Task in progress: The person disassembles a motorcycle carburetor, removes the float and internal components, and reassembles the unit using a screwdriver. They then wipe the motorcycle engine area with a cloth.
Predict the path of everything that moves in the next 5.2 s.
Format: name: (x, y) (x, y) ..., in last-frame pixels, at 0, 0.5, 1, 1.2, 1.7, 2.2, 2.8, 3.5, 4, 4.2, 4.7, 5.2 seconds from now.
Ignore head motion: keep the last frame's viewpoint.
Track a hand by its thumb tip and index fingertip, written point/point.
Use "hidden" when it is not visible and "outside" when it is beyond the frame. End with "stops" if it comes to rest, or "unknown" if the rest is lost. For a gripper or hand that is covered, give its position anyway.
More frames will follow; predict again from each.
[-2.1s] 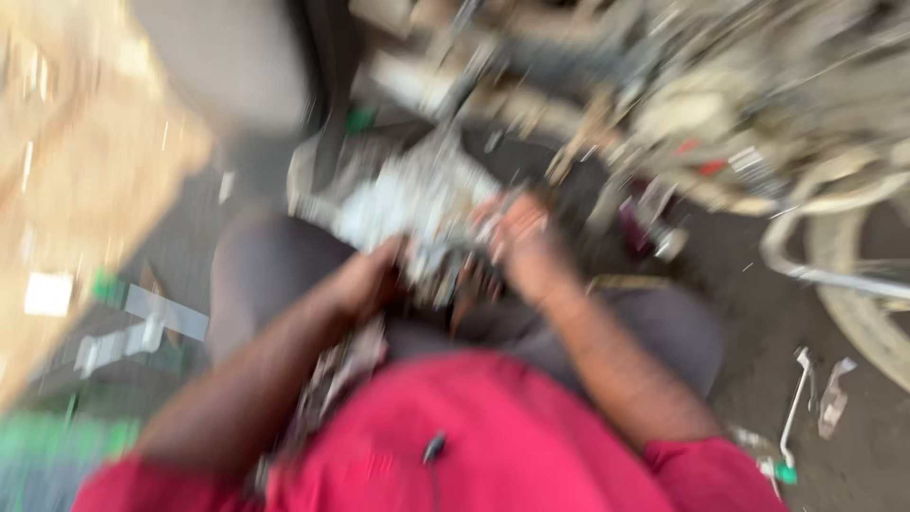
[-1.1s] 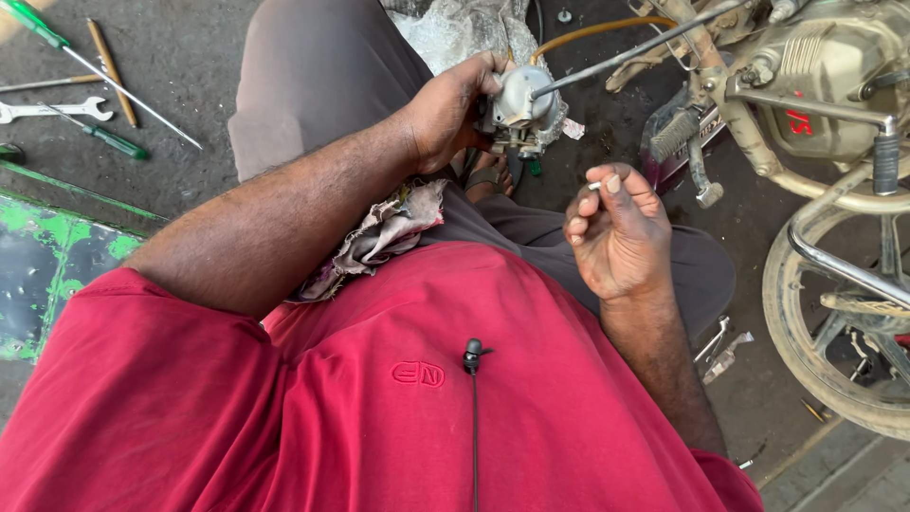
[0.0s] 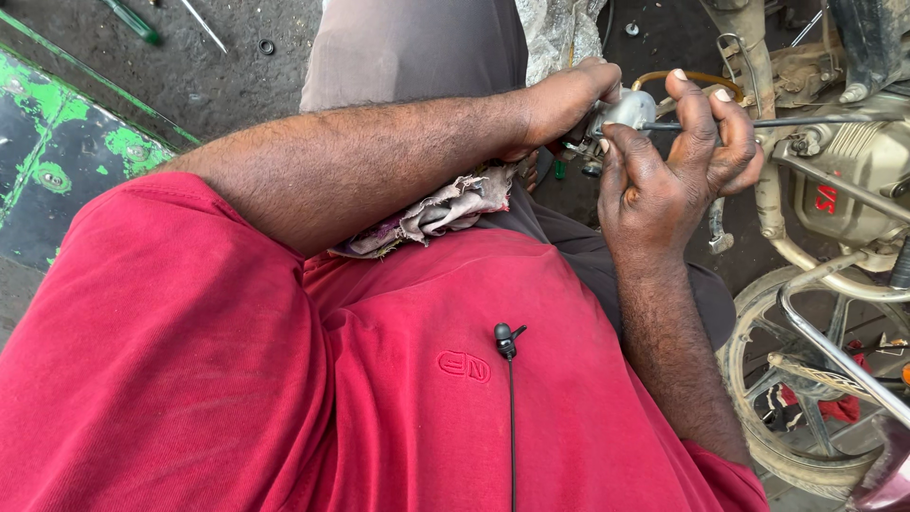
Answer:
grey metal carburetor with hoses: (614, 122) (613, 121) (616, 115) (622, 75) outside (628, 38) (636, 103) (638, 114) (640, 114) (638, 116) (632, 119) (628, 123)
screwdriver with yellow shaft and green handle: (566, 71) (566, 71) (566, 71) (572, 87) (579, 107) (689, 128) (859, 264) (860, 151) (846, 145) (841, 154) (834, 152) (830, 160)
left hand: (613, 85)/(614, 101) (608, 89)/(608, 108) (605, 85)/(610, 93) (595, 58)/(615, 48) outside (596, 40)/(625, 4) (613, 99)/(639, 73) (615, 114)/(638, 83) (615, 113)/(640, 85) (613, 112)/(637, 87) (620, 105)/(632, 90) (648, 116)/(625, 99)
right hand: (615, 150)/(609, 146) (619, 155)/(600, 145) (726, 162)/(739, 158) (652, 124)/(649, 112) (596, 102)/(604, 87) (689, 144)/(679, 118) outside outside/(901, 150) outside/(877, 142) (902, 180)/(867, 151) (879, 191)/(857, 164) (863, 191)/(851, 166)

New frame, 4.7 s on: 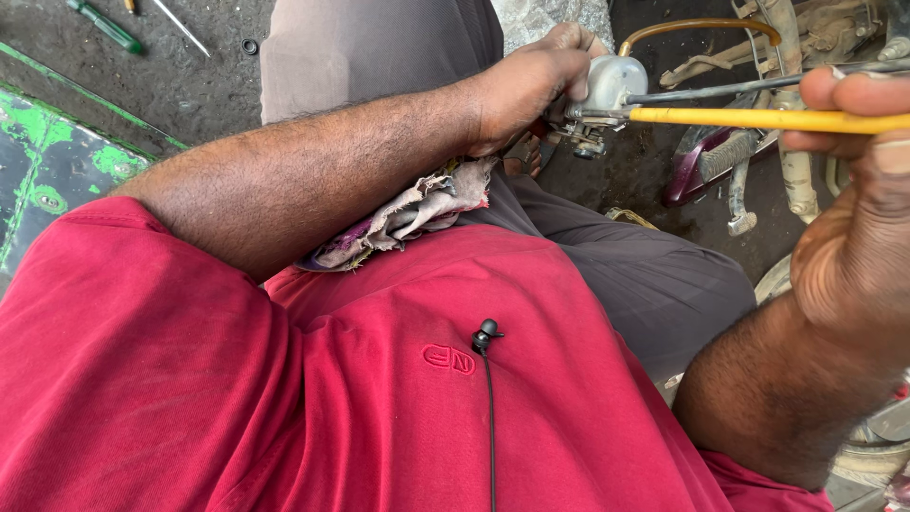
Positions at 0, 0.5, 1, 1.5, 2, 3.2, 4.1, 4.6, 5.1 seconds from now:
grey metal carburetor with hoses: (604, 97) (599, 102) (596, 103) (593, 111) (593, 109) (633, 116) (629, 115) (622, 115) (608, 120)
screwdriver with yellow shaft and green handle: (825, 122) (818, 133) (812, 139) (810, 143) (800, 169) outside (900, 257) (902, 272) (765, 238)
left hand: (586, 82)/(604, 63) (616, 93)/(598, 74) (612, 88)/(597, 82) (605, 88)/(593, 84) (598, 89)/(584, 84) (636, 133)/(633, 89) (637, 131)/(626, 88) (624, 126)/(619, 94) (605, 126)/(603, 100)
right hand: (872, 168)/(850, 136) (849, 171)/(839, 140) (842, 124)/(842, 113) (817, 123)/(852, 92) (796, 153)/(841, 124) outside outside outside (896, 230)/outside

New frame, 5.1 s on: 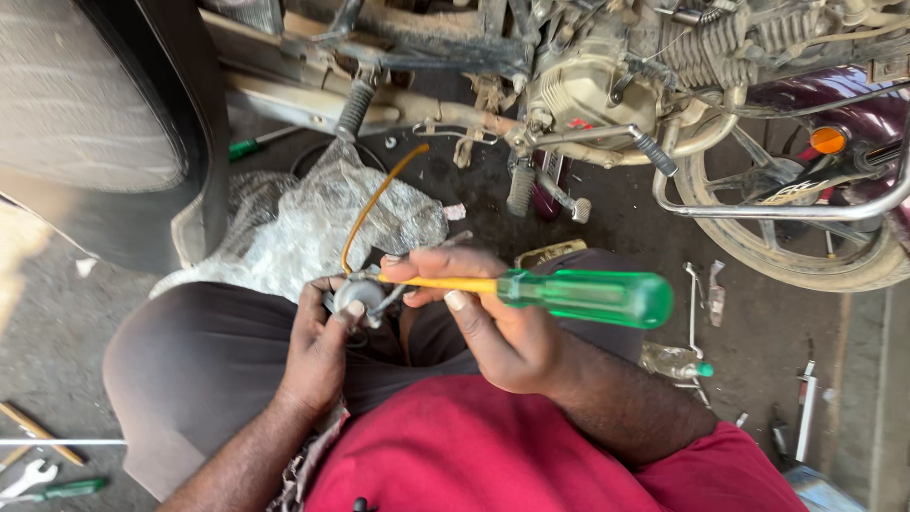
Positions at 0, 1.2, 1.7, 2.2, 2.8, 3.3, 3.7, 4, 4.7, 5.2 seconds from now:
grey metal carburetor with hoses: (361, 297) (329, 277) (390, 327) (385, 308) (289, 234) (254, 231) (242, 241) (251, 239) (259, 234) (273, 240)
screwdriver with yellow shaft and green handle: (498, 287) (546, 271) (411, 290) (423, 271) (511, 232) (423, 302) (400, 299) (398, 297) (410, 308) (420, 314)
left hand: (358, 305)/(350, 288) (347, 309)/(299, 273) (414, 347)/(395, 321) (345, 286)/(392, 269) (237, 224)/(297, 186) (180, 231)/(255, 195) (149, 244)/(241, 200) (160, 240)/(251, 198) (176, 236)/(256, 202) (202, 230)/(284, 202)
right hand: (455, 302)/(432, 261) (554, 357)/(553, 344) (406, 327)/(385, 318) (419, 336)/(401, 307) (505, 328)/(500, 278) (491, 342)/(473, 312) (471, 340)/(453, 311) (471, 337)/(455, 309) (487, 347)/(475, 321) (504, 351)/(498, 332)

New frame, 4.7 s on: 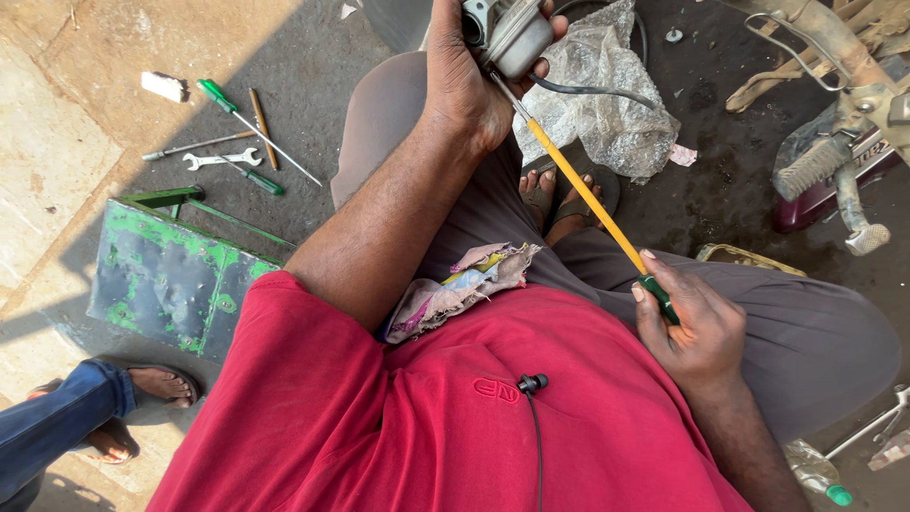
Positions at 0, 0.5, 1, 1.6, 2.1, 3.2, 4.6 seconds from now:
grey metal carburetor with hoses: (509, 28) (520, 41) (497, 18) outside (638, 22) (654, 47) (531, 43)
screwdriver with yellow shaft and green handle: (590, 199) (591, 213) (583, 231) (500, 248) (500, 255) (643, 225) (530, 227)
left hand: outside outside/(555, 2) outside outside outside/(711, 30) outside outside
right hand: (639, 288)/(650, 255) (656, 303)/(661, 282) (649, 326)/(683, 298) (624, 370)/(623, 329) (584, 388)/(568, 375) (680, 377)/(667, 339) (644, 385)/(661, 353)

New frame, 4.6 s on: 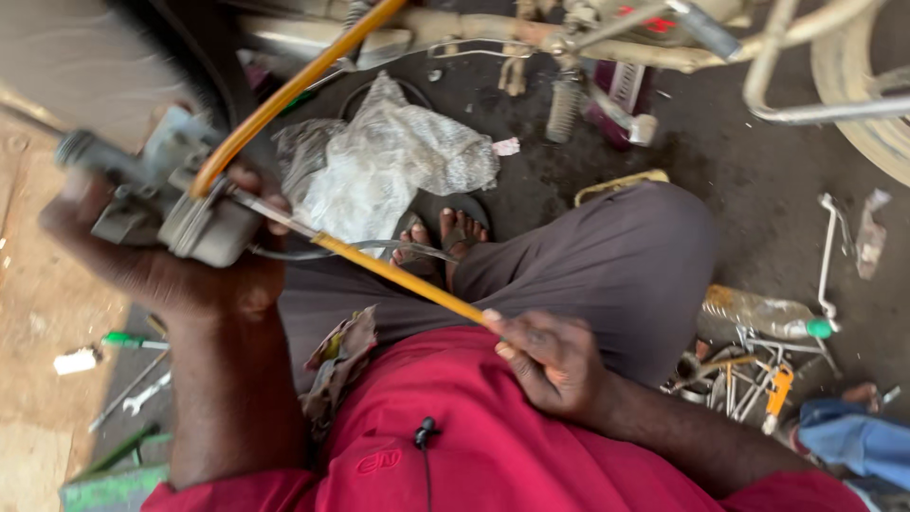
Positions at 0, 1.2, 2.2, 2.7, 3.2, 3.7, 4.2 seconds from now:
grey metal carburetor with hoses: (173, 192) (164, 178) (104, 279) (103, 284) (376, 153) (366, 123) (345, 121)
screwdriver with yellow shaft and green handle: (395, 276) (415, 191) (387, 166) stops
dirty pink and red cloth rag: (338, 367) (338, 367) (439, 388) (834, 482) (699, 103) outside outside
left hand: (39, 214)/(187, 138) (104, 198)/(103, 138) (57, 306)/(96, 246) (15, 368)/(89, 243) (316, 146)/(433, 110) (333, 108)/(406, 98) (308, 107)/(387, 89)
right hand: (509, 346)/(495, 314) (448, 213)/(434, 194) (433, 389)/(446, 358) (825, 444)/(851, 425) (700, 107)/(723, 39) outside outside

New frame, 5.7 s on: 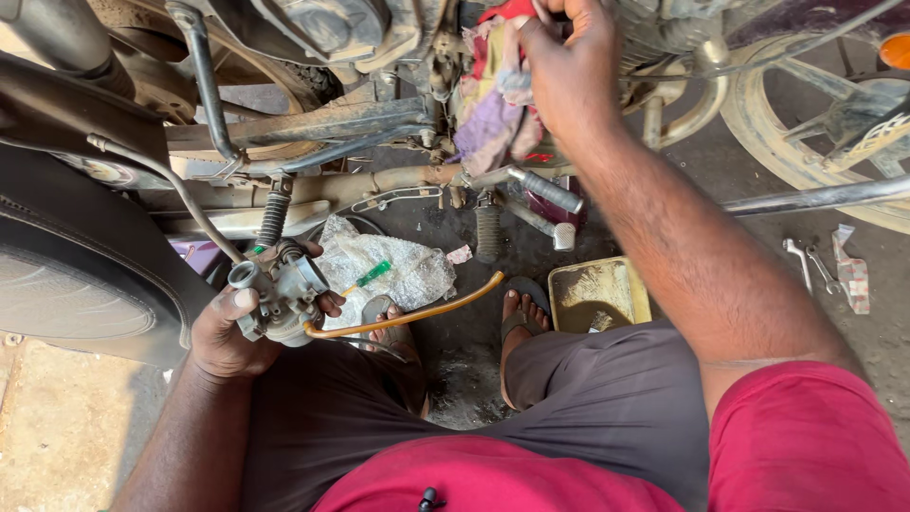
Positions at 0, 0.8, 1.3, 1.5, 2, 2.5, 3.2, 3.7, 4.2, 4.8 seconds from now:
grey metal carburetor with hoses: (280, 296) (285, 310) (284, 311) (281, 318) (271, 324) (253, 321) (254, 330) hidden hidden (279, 298)
dirty pink and red cloth rag: (498, 92) (518, 72) (506, 67) (497, 81) (487, 82) (514, 75) (516, 76) (493, 62) (488, 84) (516, 44)
left hand: (247, 301)/(318, 249) (246, 313)/(305, 266) (245, 313)/(312, 270) (244, 316)/(290, 270) (233, 326)/(300, 282) (219, 329)/(292, 282) (243, 303)/(279, 276) unknown
right hand: (528, 13)/(531, 4) (560, 7)/(543, 4) (541, 27)/outside outside (547, 7)/outside (528, 38)/(510, 15) (540, 21)/(520, 26) (496, 39)/(484, 24) (468, 42)/(462, 30) (548, 4)/outside

